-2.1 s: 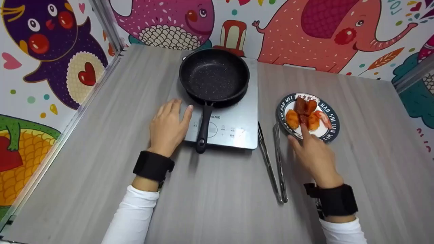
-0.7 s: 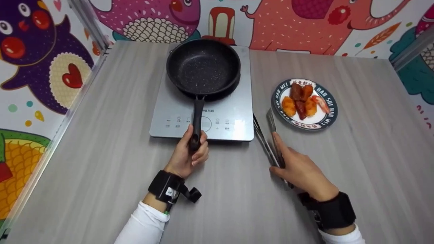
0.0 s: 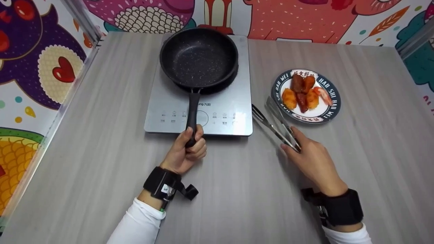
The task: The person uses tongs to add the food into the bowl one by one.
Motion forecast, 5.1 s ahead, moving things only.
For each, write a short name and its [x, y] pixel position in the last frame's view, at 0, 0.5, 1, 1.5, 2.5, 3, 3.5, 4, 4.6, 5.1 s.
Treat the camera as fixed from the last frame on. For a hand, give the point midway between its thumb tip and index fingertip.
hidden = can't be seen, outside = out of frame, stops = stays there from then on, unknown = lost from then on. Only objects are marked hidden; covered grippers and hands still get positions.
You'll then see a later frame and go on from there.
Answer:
metal tongs: [278, 129] [299, 112] [300, 115] [300, 116] [296, 114] [301, 119] stops
orange chicken wing: [290, 99] [290, 99] [290, 99] [290, 99] [290, 99] [284, 97] [282, 97] [281, 95] [279, 93] [282, 90]
right hand: [288, 138] [306, 130] [308, 131] [306, 131] [302, 128] [303, 129] [305, 130] [306, 130] [300, 130] [302, 129]

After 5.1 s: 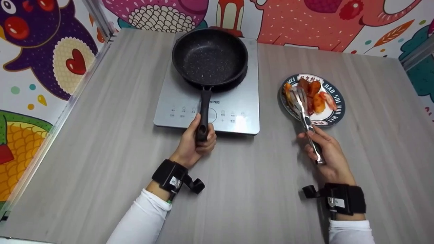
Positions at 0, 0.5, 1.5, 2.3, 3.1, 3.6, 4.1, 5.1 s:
metal tongs: [307, 123] [303, 116] [256, 88] [249, 77] [243, 65] [240, 63] [240, 62] [252, 70]
orange chicken wing: [290, 92] [284, 83] [232, 58] [228, 51] [224, 50] [222, 52] [226, 54] [226, 54]
right hand: [307, 131] [303, 126] [260, 97] [251, 80] [244, 69] [243, 68] [241, 68] [255, 87]

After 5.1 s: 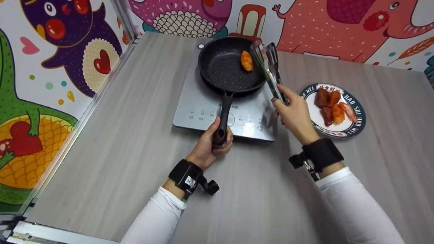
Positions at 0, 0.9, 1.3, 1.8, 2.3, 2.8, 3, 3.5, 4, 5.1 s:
metal tongs: [273, 78] [313, 108] [324, 113] [328, 115] [342, 114] [361, 118] [368, 119] [360, 126] [355, 131] [350, 138]
right hand: [275, 94] [304, 133] [316, 138] [324, 136] [338, 131] [359, 133] [367, 135] [360, 141] [361, 144] [353, 148]

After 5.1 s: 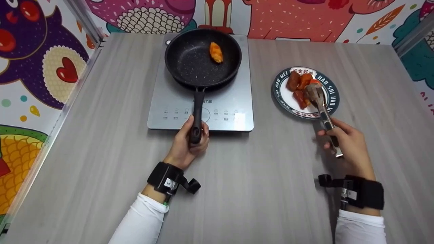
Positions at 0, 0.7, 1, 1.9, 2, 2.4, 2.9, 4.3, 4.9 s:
metal tongs: [325, 119] [328, 115] [326, 116] [296, 100] [288, 96] [260, 91] [244, 86] [230, 74] [227, 74]
orange chicken wing: [310, 96] [306, 88] [304, 87] [270, 74] [260, 70] [231, 66] [219, 65] [200, 75] [200, 75]
right hand: [328, 128] [331, 127] [329, 126] [301, 113] [293, 109] [266, 102] [250, 96] [236, 83] [235, 85]

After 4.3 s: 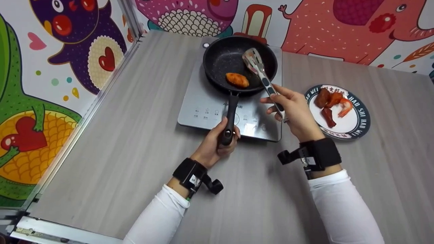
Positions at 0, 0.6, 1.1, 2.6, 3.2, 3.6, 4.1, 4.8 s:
metal tongs: [267, 83] [264, 82] [264, 84] [250, 73] [247, 72] [255, 68] [280, 77] [320, 104]
orange chicken wing: [237, 80] [237, 80] [237, 80] [236, 63] [239, 60] stops
right hand: [271, 92] [270, 94] [275, 99] [257, 88] [254, 81] [264, 79] [287, 96] [326, 125]

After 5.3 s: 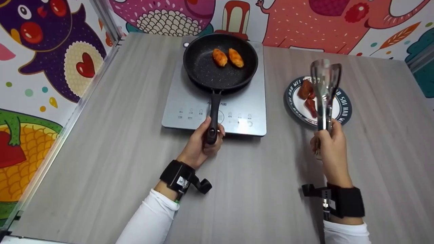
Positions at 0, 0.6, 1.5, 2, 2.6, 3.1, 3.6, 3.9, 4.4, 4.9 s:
metal tongs: [325, 105] [342, 110] [326, 126] [320, 128] [318, 126] [326, 125] [324, 127] [324, 127] [323, 124] [320, 117]
dark red meat piece: [311, 107] [311, 107] [311, 107] [311, 107] [313, 109] [319, 106] [317, 104] [318, 105] [319, 102] [314, 93]
right hand: [319, 131] [331, 138] [327, 130] [317, 134] [321, 135] [319, 139] [316, 141] [315, 141] [315, 137] [311, 131]

